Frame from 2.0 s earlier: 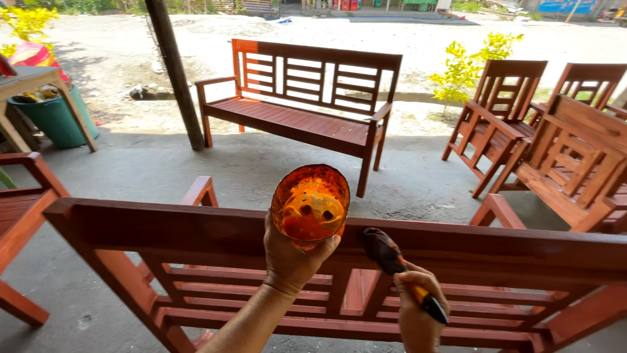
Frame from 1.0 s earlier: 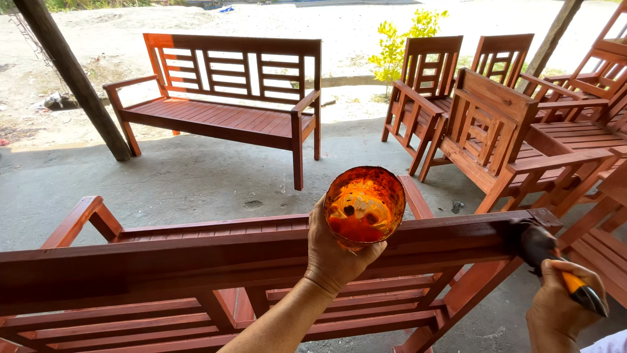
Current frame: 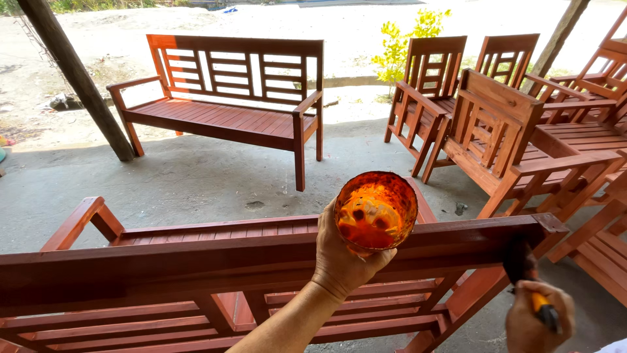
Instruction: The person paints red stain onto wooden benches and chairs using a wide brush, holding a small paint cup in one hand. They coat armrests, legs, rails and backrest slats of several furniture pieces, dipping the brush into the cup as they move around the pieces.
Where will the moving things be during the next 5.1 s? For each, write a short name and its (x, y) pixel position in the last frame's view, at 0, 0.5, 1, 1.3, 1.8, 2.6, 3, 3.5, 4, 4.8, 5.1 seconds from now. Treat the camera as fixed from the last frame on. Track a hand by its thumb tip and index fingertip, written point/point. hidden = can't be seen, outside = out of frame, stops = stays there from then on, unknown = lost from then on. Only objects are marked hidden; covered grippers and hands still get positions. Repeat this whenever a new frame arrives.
paint cup with red-orange stain: (375, 212) (381, 211) (381, 206) (336, 207) (170, 212) (78, 209) (246, 198) (349, 185) (370, 182) (368, 197) (340, 203)
paintbrush with orange and black handle: (530, 282) (531, 289) (521, 261) (445, 271) (244, 296) (151, 317) (304, 290) (456, 278) (541, 276) (564, 274) (461, 276)
left hand: (391, 249)/(355, 197) (397, 248)/(359, 195) (399, 244)/(360, 192) (358, 244)/(315, 194) (199, 251)/(142, 202) (118, 243)/(55, 205) (270, 237)/(221, 189) (368, 223)/(327, 171) (388, 220)/(349, 168) (384, 237)/(345, 180) (360, 244)/(313, 186)
right hand: (520, 282)/(526, 288) (519, 288)/(524, 290) (520, 261)/(501, 266) (451, 274)/(437, 278) (248, 299)/(234, 298) (149, 316)/(134, 314) (310, 305)/(302, 298) (461, 292)/(455, 283) (536, 273)/(533, 273) (550, 264)/(554, 272) (450, 267)/(455, 275)

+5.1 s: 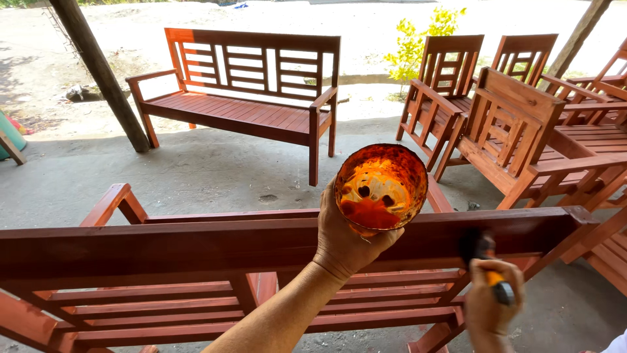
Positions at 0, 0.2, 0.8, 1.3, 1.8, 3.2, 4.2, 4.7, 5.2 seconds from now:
paint cup with red-orange stain: (380, 189) (362, 195) (309, 201) (161, 215) (34, 230) (84, 199) (384, 150) (456, 147) (474, 150)
paintbrush with orange and black handle: (488, 267) (406, 278) (511, 255) (277, 269) (166, 298) (174, 303) (447, 279) (560, 271) (567, 258)
left hand: (399, 229)/(354, 172) (382, 235)/(337, 181) (332, 240)/(284, 188) (193, 248)/(137, 206) (81, 260)/(14, 225) (124, 234)/(71, 193) (406, 190)/(359, 139) (477, 188)/(432, 138) (492, 190)/(451, 137)
right hand: (476, 258)/(481, 265) (393, 278)/(400, 280) (501, 247)/(505, 256) (261, 271)/(264, 273) (166, 299)/(150, 297) (175, 309)/(158, 308) (452, 300)/(444, 286) (553, 277)/(552, 271) (554, 254)/(556, 250)

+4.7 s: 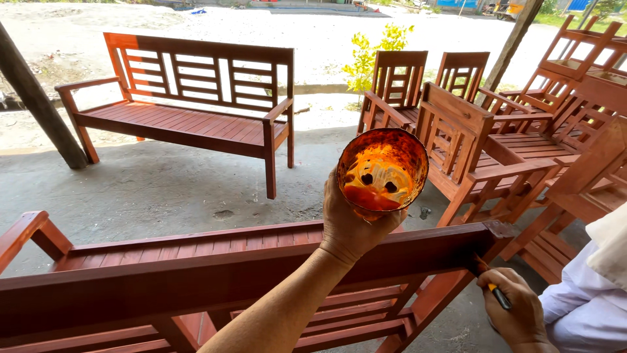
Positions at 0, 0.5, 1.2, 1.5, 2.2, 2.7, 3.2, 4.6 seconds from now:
paint cup with red-orange stain: (382, 172) (399, 174) (366, 191) (285, 201) outside outside outside outside
paintbrush with orange and black handle: (489, 280) (494, 268) (489, 262) (420, 261) (89, 319) outside outside outside
left hand: (403, 212)/(360, 163) (417, 213)/(377, 162) (387, 233)/(338, 178) (307, 244)/(255, 190) outside outside outside outside
right hand: (484, 286)/(482, 280) (483, 265)/(484, 261) (476, 251)/(484, 261) (410, 255)/(414, 266) (75, 324)/(77, 327) outside outside outside

